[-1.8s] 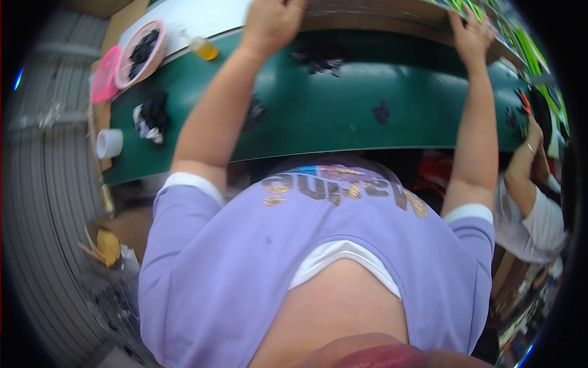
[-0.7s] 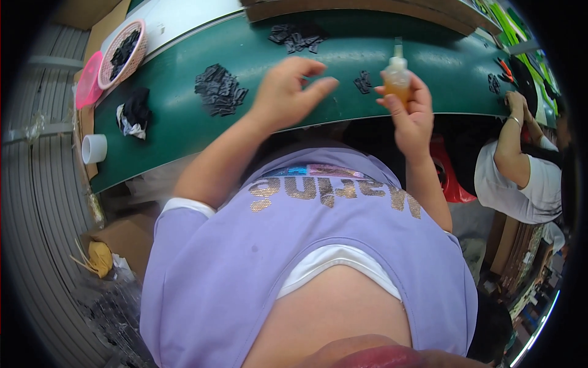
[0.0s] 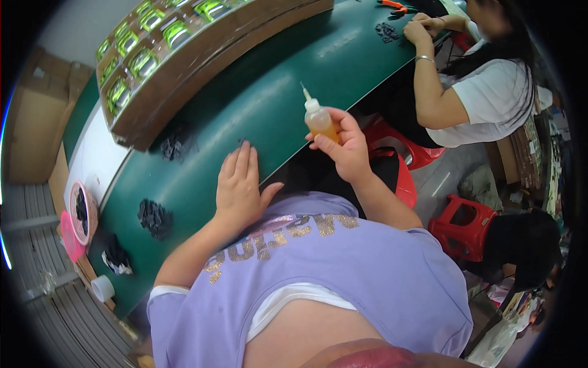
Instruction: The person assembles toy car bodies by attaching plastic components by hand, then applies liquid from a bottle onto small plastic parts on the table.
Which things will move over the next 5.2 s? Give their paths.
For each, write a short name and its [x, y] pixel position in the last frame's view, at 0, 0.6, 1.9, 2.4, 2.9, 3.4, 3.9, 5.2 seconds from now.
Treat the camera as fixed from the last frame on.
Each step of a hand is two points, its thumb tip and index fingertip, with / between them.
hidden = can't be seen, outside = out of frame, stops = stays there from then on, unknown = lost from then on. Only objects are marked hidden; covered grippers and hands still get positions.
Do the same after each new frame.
squeeze bottle of amber liquid: [321, 124] [360, 102] [384, 110] [388, 112] [388, 119] [387, 121] [387, 121] [284, 141]
small bunch of black plastic parts: [243, 145] hidden [336, 48] [336, 48] [336, 48] [340, 49] hidden hidden
left hand: [276, 184]/[254, 150] [330, 104]/[317, 72] [339, 17]/[335, 18] [334, 21]/[334, 18] [335, 67]/[335, 55] [362, 81]/[347, 54] [364, 71]/[361, 53] [187, 181]/[167, 164]
right hand: [318, 136]/[321, 110] [356, 114]/[359, 94] [382, 118]/[384, 102] [385, 120]/[389, 105] [385, 128]/[389, 111] [384, 130]/[388, 113] [382, 131]/[388, 113] [292, 151]/[286, 121]

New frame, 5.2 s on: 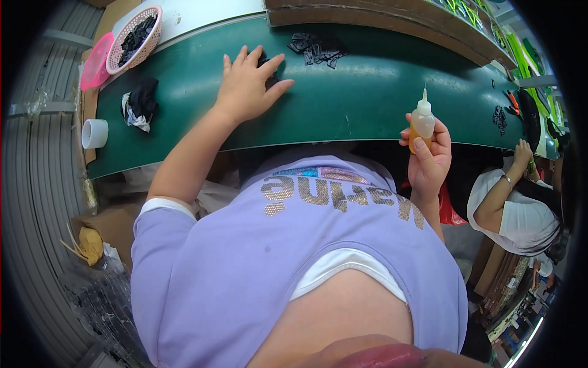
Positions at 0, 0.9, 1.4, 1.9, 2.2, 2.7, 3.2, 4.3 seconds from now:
squeeze bottle of amber liquid: [422, 127] [432, 115] [436, 94] [423, 102] [428, 102] [423, 97] stops
small black plastic part: hidden hidden [268, 58] [319, 74] [355, 90] [355, 96] [361, 100] hidden
left hand: [289, 84]/[280, 55] [328, 56]/[318, 44] [268, 62]/[256, 60] [337, 77]/[344, 68] [350, 88]/[346, 83] [354, 95]/[358, 89] [359, 99]/[361, 91] [282, 66]/[279, 57]
right hand: [418, 138]/[425, 114] [430, 127]/[432, 106] [448, 103]/[443, 89] [434, 106]/[424, 90] [438, 105]/[425, 88] [434, 101]/[420, 83] [435, 102]/[426, 86] [433, 101]/[421, 82]

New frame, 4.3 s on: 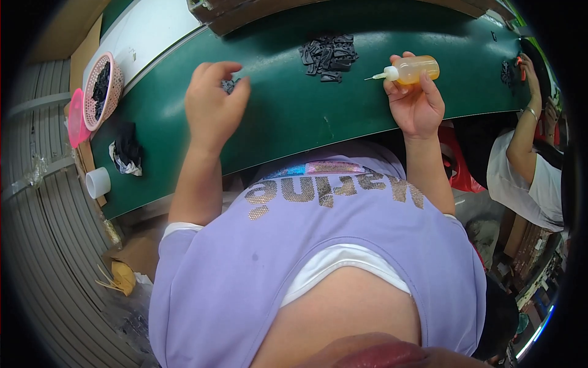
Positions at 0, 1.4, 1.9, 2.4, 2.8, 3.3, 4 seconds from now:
squeeze bottle of amber liquid: [413, 70] [413, 67] [419, 77] [455, 108] [463, 115] [463, 105] [464, 108]
large pile of black plastic parts: [228, 87] [235, 95] [262, 98] [348, 77] [413, 71] [369, 49] [369, 49]
pile of black plastic parts: [328, 56] [328, 56] [328, 56] [328, 56] [328, 56] [289, 74] [260, 87]
left hand: [242, 78]/[237, 69] [258, 119]/[239, 73] [274, 108]/[278, 87] [379, 125]/[388, 106] [418, 84]/[422, 56] [299, 78]/[303, 63] [403, 72]/[410, 59]
right hand: [427, 74]/[409, 53] [424, 72]/[412, 53] [431, 80]/[415, 61] [463, 113]/[453, 92] [472, 121]/[466, 102] [474, 114]/[465, 92] [474, 113]/[463, 92]

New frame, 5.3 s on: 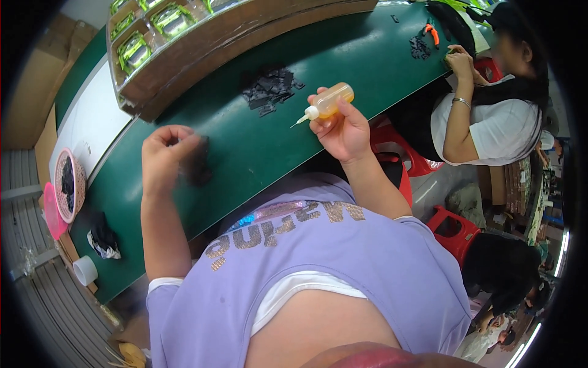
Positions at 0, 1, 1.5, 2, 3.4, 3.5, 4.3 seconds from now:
squeeze bottle of amber liquid: [331, 101] [305, 116] [302, 116] [301, 117] [307, 121] [306, 121] [352, 97]
left hand: [197, 136]/[190, 136] [267, 141]/[265, 134] [267, 141]/[265, 134] [267, 141]/[265, 134] [264, 138]/[265, 134] stops
right hand: [344, 98]/[325, 89] [288, 125]/[298, 106] [286, 125]/[293, 111] [284, 125]/[291, 112] [298, 128]/[299, 112] [298, 130]/[298, 112] [354, 95]/[346, 85]

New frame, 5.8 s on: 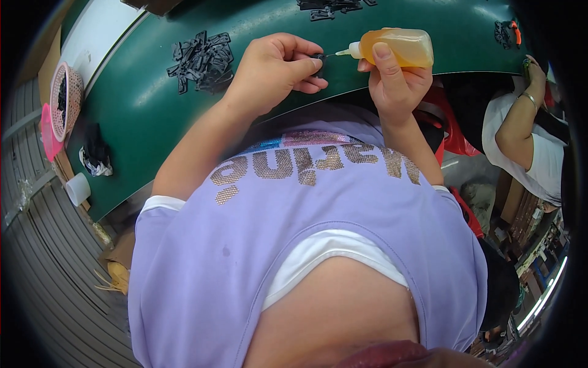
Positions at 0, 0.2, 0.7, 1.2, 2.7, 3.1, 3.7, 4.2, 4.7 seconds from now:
squeeze bottle of amber liquid: [394, 48] [392, 48] [387, 46] [385, 53] [456, 55] [440, 47] [396, 46] [393, 46] [398, 52]
small black plastic part: hidden hidden hidden hidden [223, 33] [221, 27] [323, 58] stops
left hand: [320, 61]/[319, 53] [321, 62]/[319, 55] [319, 61]/[318, 55] [320, 60]/[318, 55] [225, 36]/[212, 23] [225, 36]/[214, 27] [323, 59]/[324, 53] stops
right hand: [379, 50]/[387, 35] [373, 52]/[385, 34] [370, 48]/[379, 32] [367, 61]/[377, 40] [464, 61]/[446, 37] [450, 53]/[427, 27] [385, 47]/[389, 36] [375, 48]/[386, 34] [386, 54]/[389, 41]

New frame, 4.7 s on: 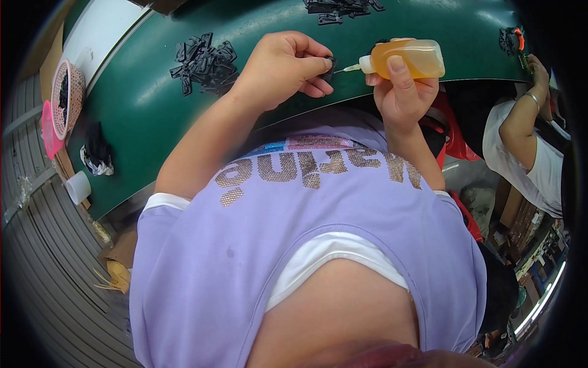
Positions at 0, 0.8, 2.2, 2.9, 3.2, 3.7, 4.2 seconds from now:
squeeze bottle of amber liquid: [405, 60] [387, 60] [434, 39] [442, 45] [455, 52] [453, 51] [402, 52]
small black plastic part: [330, 67] [327, 70] [300, 56] [365, 41] hidden hidden hidden
small black plastic part: hidden hidden hidden hidden hidden [236, 46] [324, 60]
left hand: [331, 61]/[329, 58] [331, 63]/[326, 59] [301, 48]/[300, 45] [365, 35]/[359, 32] [305, 49]/[293, 33] [242, 51]/[223, 45] [326, 62]/[324, 51]
right hand: [393, 61]/[396, 48] [365, 66]/[379, 45] [438, 37]/[427, 34] [458, 50]/[435, 32] [468, 60]/[444, 38] [468, 58]/[443, 36] [390, 52]/[395, 38]

